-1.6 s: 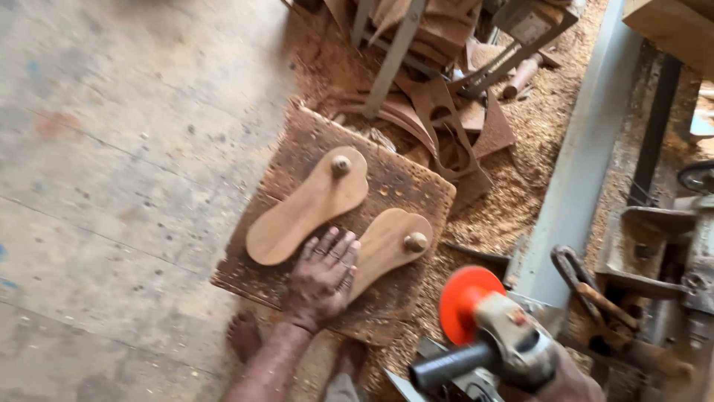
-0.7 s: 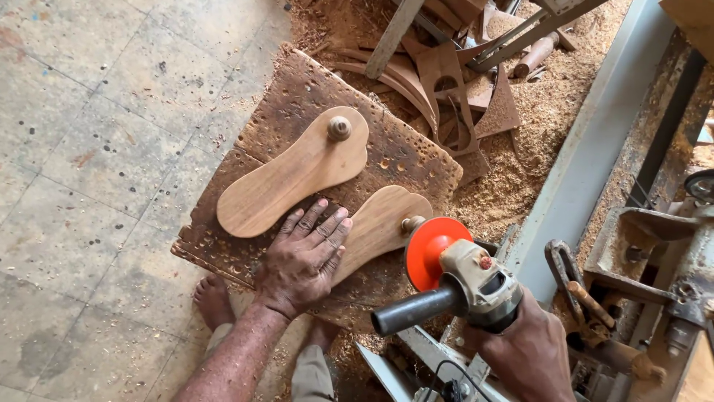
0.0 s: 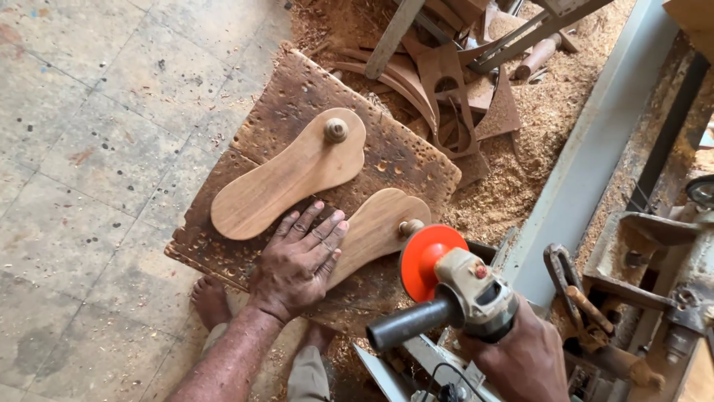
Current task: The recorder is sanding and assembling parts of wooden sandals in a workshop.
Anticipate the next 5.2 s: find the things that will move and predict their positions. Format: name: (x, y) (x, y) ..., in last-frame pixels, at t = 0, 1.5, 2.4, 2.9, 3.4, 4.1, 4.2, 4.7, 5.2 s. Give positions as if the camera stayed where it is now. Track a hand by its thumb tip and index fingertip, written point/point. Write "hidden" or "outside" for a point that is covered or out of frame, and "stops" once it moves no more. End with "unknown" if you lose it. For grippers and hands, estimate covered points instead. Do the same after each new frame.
angle grinder with orange disc: (466, 287) (470, 282) (466, 281) (494, 290) (475, 283) (464, 277) (473, 286) (472, 277) (469, 284)
right hand: (462, 336)/(489, 300) (456, 327)/(490, 290) (456, 322)/(486, 289) (481, 334)/(515, 287) (458, 324)/(486, 272) (450, 319)/(482, 282) (453, 326)/(489, 282) (462, 321)/(491, 287) (449, 325)/(478, 271)

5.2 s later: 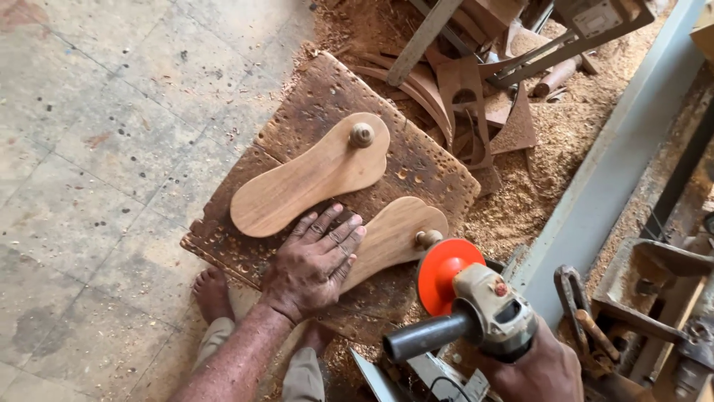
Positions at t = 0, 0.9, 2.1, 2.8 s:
right hand: (463, 342)/(496, 290) (460, 334)/(495, 296) (458, 339)/(489, 296) (477, 347)/(510, 305)

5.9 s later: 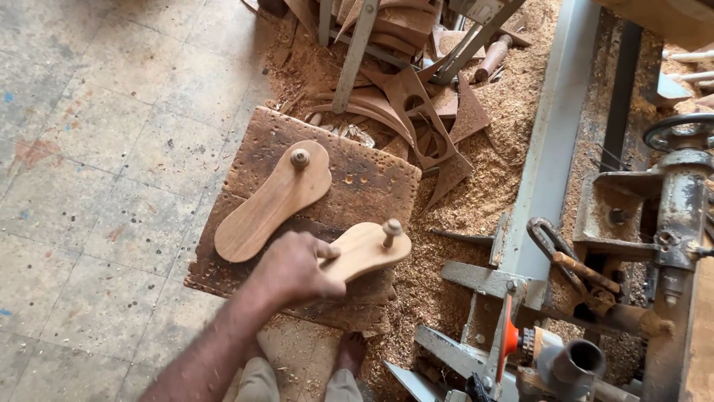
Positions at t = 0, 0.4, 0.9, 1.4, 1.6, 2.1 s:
angle grinder with orange disc: (558, 360) (498, 332) (437, 292) (439, 292) (431, 291) (432, 291)
right hand: outside/(528, 376) (483, 379)/(495, 317) (432, 331)/(458, 295) (435, 334)/(455, 293) (432, 330)/(453, 297) (432, 333)/(451, 303)

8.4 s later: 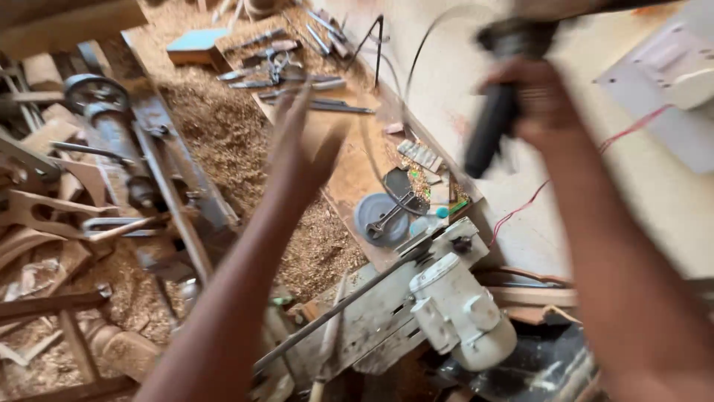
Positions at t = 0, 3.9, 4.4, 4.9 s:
left hand: (339, 136)/(310, 97) (261, 326)/(247, 308) (273, 306)/(245, 309) outside

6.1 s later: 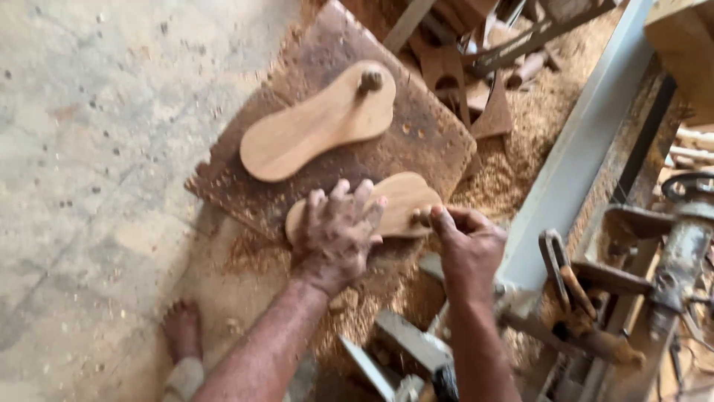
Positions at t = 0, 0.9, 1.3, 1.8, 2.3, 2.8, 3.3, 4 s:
small piece of sandpaper: (435, 214) (429, 220) (433, 204) (461, 271) (439, 220) (444, 215) (435, 209) (453, 235)
left hand: (378, 243)/(381, 205) (378, 214)/(380, 180) (375, 236)/(384, 204) (425, 239)/(422, 195) (436, 231)/(437, 204) (430, 233)/(440, 204) (428, 231)/(432, 195) (417, 227)/(421, 189)
right hand: (438, 211)/(438, 212) (443, 211)/(440, 210) (442, 217)/(442, 222) (482, 258)/(477, 248) (439, 239)/(445, 216) (446, 235)/(449, 213) (437, 225)/(446, 204) (434, 227)/(439, 219)

